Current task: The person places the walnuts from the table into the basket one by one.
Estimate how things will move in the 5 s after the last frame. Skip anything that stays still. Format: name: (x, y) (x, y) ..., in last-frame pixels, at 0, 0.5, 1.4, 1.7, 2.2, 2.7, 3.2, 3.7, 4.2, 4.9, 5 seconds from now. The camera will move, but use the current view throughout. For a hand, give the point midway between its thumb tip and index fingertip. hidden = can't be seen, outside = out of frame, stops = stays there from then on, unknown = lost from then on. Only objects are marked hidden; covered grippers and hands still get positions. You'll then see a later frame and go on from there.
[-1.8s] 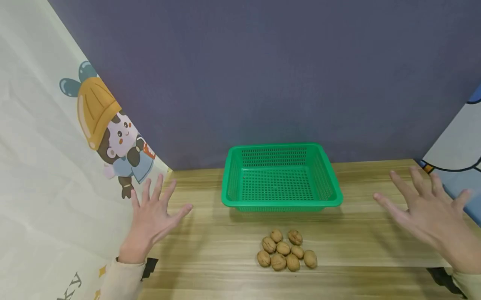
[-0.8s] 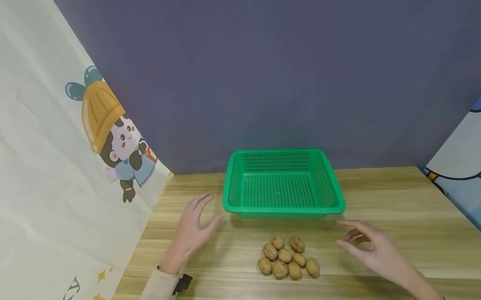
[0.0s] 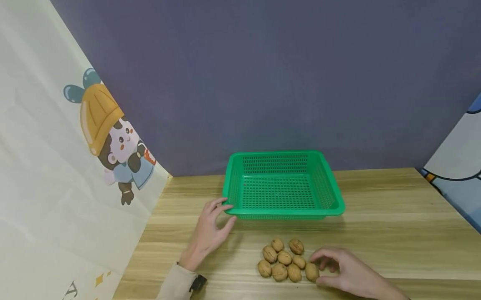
brown walnut: (312, 272) (312, 272) (306, 189) (296, 167) (291, 162) (286, 173) (288, 178) (289, 182) stops
right hand: (316, 274) (315, 275) (312, 192) (300, 169) (294, 162) (290, 172) (290, 177) (292, 173) (294, 165) (295, 239) (297, 244)

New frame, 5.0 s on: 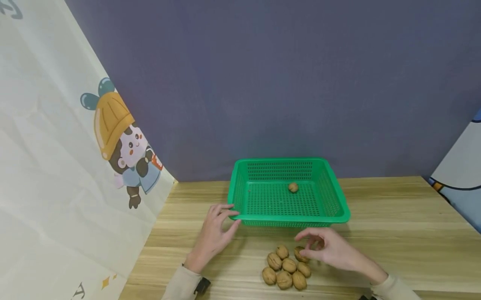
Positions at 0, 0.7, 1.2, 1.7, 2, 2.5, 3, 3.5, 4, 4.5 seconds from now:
brown walnut: (301, 254) (300, 255) (300, 254) (302, 237) (301, 217) (288, 176) (279, 160) (277, 175) (277, 186) (277, 190)
right hand: (301, 250) (303, 257) (304, 257) (307, 240) (307, 218) (293, 176) (282, 160) (279, 174) (278, 184) (279, 188)

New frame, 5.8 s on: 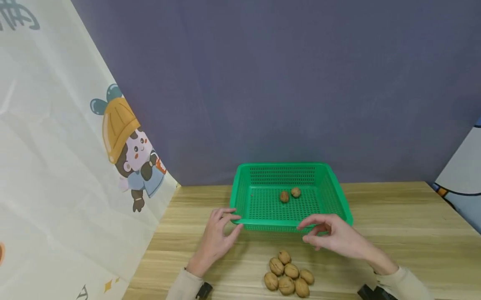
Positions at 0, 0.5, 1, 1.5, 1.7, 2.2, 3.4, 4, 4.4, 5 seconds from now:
brown walnut: (307, 277) (307, 277) (305, 274) (306, 275) (306, 269) (306, 241) (284, 158) (285, 171) (284, 178) (284, 187)
right hand: (305, 235) (307, 269) (307, 277) (308, 276) (310, 269) (310, 241) (287, 158) (288, 169) (286, 177) (287, 175)

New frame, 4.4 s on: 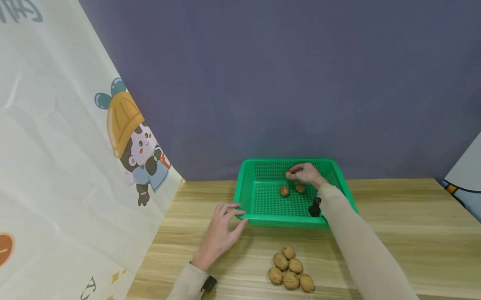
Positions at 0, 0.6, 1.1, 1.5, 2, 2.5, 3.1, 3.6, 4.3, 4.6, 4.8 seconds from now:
brown walnut: (289, 175) (289, 185) stops
brown walnut: (289, 253) (289, 253) (289, 253) (289, 253) (289, 253) (288, 251) (288, 251) (280, 227) (271, 170) (271, 166) (274, 168)
right hand: (291, 173) (292, 171) (288, 172) (288, 215) (290, 250) (288, 254) (288, 253) (281, 229) (273, 167) (275, 163) (277, 165)

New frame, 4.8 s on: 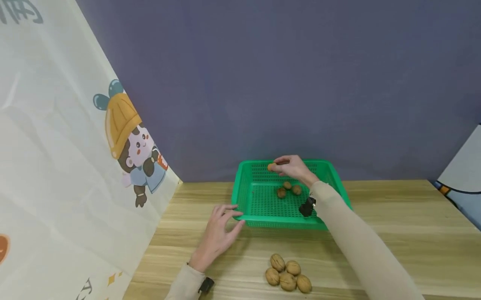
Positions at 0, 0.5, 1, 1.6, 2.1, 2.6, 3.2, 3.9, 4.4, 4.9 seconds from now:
brown walnut: (272, 167) (277, 175) (277, 183) (265, 188) stops
brown walnut: (304, 284) (304, 284) (304, 284) (304, 284) (304, 284) (304, 284) (304, 284) (304, 284) (304, 282) (303, 231)
right hand: (275, 165) (280, 173) (280, 176) (283, 165) (288, 192) (298, 252) (311, 279) (308, 286) (310, 281) (309, 232)

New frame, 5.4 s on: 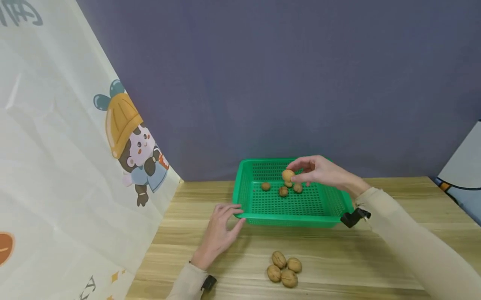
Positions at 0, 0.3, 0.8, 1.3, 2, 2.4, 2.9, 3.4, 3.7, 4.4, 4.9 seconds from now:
brown walnut: (289, 176) (285, 166) (289, 170) (287, 178) (319, 216) stops
right hand: (293, 176) (290, 166) (292, 170) (290, 178) (294, 179) (300, 176) (303, 238) (299, 271) (299, 268) (299, 271) (300, 272)

